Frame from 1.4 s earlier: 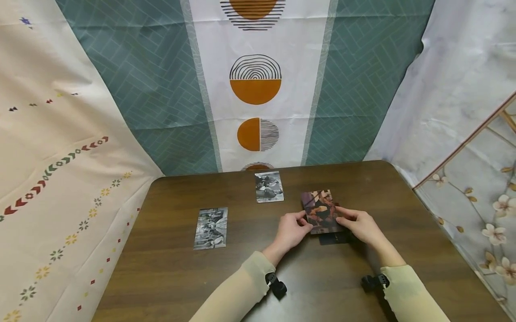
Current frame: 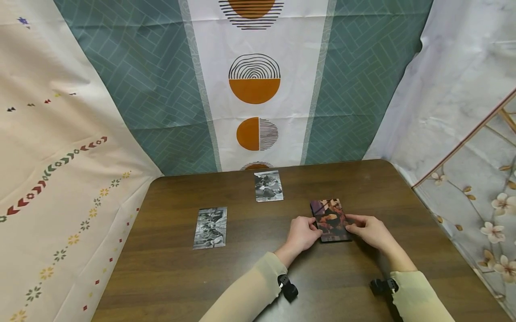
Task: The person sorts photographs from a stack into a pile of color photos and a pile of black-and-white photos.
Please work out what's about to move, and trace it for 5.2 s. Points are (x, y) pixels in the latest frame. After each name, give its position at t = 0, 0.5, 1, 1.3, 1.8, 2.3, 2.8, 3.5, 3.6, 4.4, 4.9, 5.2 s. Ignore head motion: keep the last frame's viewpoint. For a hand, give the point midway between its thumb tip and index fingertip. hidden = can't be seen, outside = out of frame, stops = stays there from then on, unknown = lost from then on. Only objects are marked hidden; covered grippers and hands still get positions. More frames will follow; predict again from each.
left hand: (317, 226) (318, 228) (317, 228) (317, 228) (316, 227) (316, 228) (312, 222) (271, 208) (267, 207) (251, 190) stops
right hand: (344, 222) (344, 223) (343, 223) (343, 223) (343, 223) (343, 223) (340, 217) (298, 201) (294, 200) (278, 187) stops

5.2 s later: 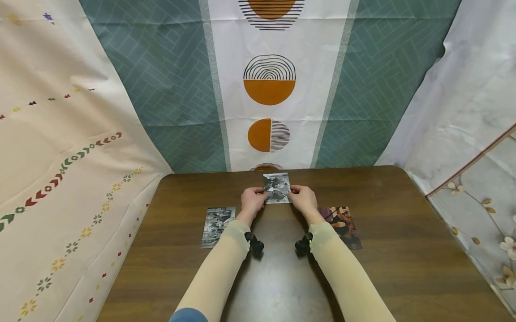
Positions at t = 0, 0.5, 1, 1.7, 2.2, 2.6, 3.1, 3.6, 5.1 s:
black-and-white scene photograph: (277, 188) (278, 188) (278, 187) (277, 189) (263, 199) (252, 207) (235, 217) (221, 223) (219, 226)
left hand: (264, 192) (265, 192) (265, 191) (262, 193) (249, 201) (236, 210) (219, 220) (205, 227) (201, 229)
right hand: (287, 189) (287, 189) (288, 190) (286, 191) (274, 201) (262, 207) (247, 216) (232, 222) (228, 224)

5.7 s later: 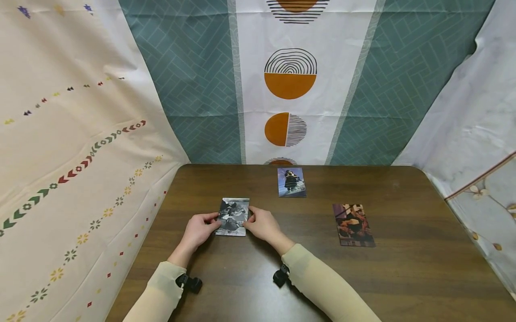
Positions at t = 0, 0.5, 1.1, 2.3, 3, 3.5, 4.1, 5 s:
left hand: (217, 219) (217, 219) (216, 218) (272, 194) (277, 184) (278, 184) (279, 184) (280, 180)
right hand: (243, 216) (244, 216) (244, 215) (301, 187) (303, 183) stops

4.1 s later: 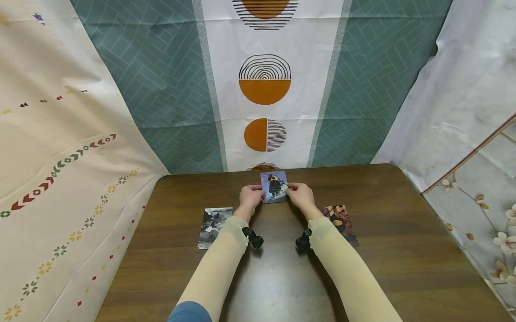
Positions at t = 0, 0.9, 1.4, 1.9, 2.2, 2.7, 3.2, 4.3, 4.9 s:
blue photograph of a figure in black: (274, 187) (276, 185) (276, 186) (280, 194) (285, 200) (301, 211) (325, 217) (338, 224) (338, 225)
left hand: (262, 190) (262, 186) (262, 188) (265, 196) (271, 200) (285, 211) (309, 217) (323, 224) (321, 225)

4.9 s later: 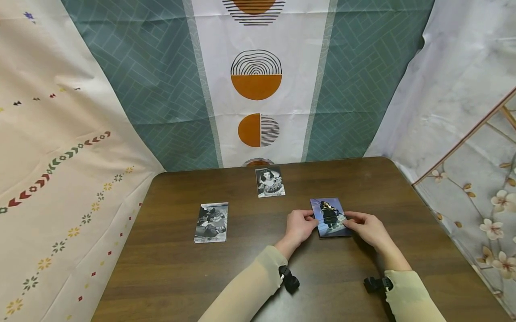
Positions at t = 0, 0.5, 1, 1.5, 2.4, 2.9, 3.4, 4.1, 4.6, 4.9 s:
left hand: (314, 218) (314, 219) (315, 222) (315, 221) (303, 216) (279, 209) (259, 197) (256, 188) stops
right hand: (343, 219) (343, 220) (344, 220) (343, 220) (329, 209) (303, 205) (283, 192) (281, 184) stops

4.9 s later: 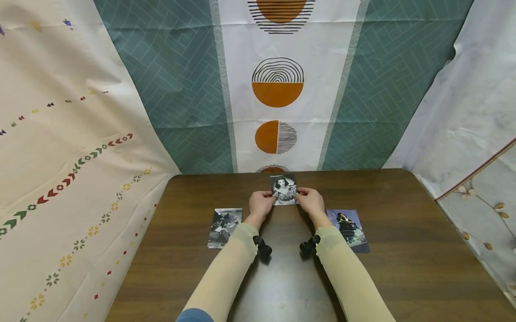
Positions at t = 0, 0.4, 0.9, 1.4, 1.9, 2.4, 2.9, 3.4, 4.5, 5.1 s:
black-and-white portrait of a woman: (284, 190) (284, 188) (284, 188) (284, 190) (277, 198) (267, 208) (249, 214) (238, 219) (224, 227) (224, 229)
left hand: (271, 195) (271, 194) (271, 192) (270, 194) (261, 200) (250, 209) (233, 215) (222, 221) (207, 230) (208, 230)
right hand: (295, 192) (295, 191) (295, 192) (294, 194) (287, 203) (277, 210) (260, 214) (249, 219) (235, 228) (235, 228)

